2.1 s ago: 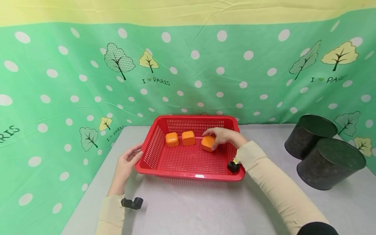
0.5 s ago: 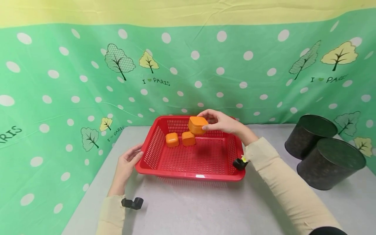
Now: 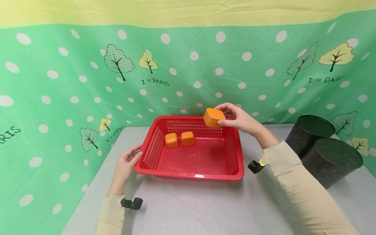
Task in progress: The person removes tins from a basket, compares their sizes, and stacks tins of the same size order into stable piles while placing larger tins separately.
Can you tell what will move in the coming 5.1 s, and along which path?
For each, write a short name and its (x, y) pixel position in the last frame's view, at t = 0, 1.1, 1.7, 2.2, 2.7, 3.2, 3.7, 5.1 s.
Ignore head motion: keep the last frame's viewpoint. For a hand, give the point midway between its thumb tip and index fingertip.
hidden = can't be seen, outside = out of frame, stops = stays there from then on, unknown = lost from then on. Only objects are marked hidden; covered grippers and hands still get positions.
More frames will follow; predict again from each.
orange square tin: (214, 118) (255, 128) (260, 137) (261, 142) stops
right hand: (216, 116) (258, 127) (263, 135) (264, 142) (264, 141) (264, 133) (256, 120) (182, 111)

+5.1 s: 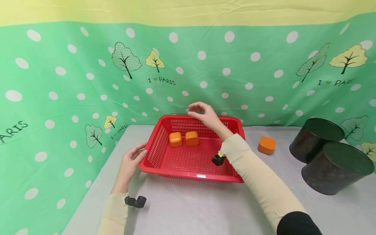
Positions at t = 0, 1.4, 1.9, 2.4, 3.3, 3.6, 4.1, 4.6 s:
orange square tin: (192, 138) (191, 138) (191, 138) (191, 142) (192, 123) (206, 118) (243, 119) (265, 131)
right hand: (187, 111) (188, 137) (190, 138) (190, 142) (192, 121) (208, 116) (245, 116) (267, 128)

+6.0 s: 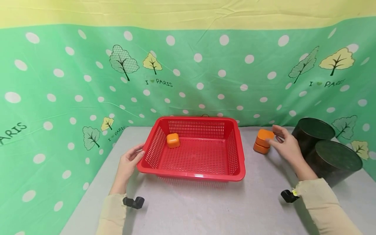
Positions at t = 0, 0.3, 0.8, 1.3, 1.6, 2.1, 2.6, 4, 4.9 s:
right hand: (270, 132) (270, 128) (262, 121) (249, 117) (241, 114) (227, 107) (208, 103) (170, 130) (166, 140)

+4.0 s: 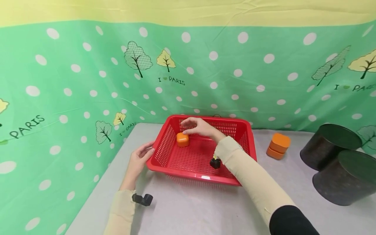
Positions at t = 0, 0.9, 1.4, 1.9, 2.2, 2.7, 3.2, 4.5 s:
small rounded orange tin: (183, 140) (181, 142) (180, 143) (179, 139) (178, 136) (186, 126) (205, 120) (265, 126)
right hand: (181, 129) (176, 139) (174, 142) (175, 135) (176, 132) (185, 122) (207, 116) (266, 118)

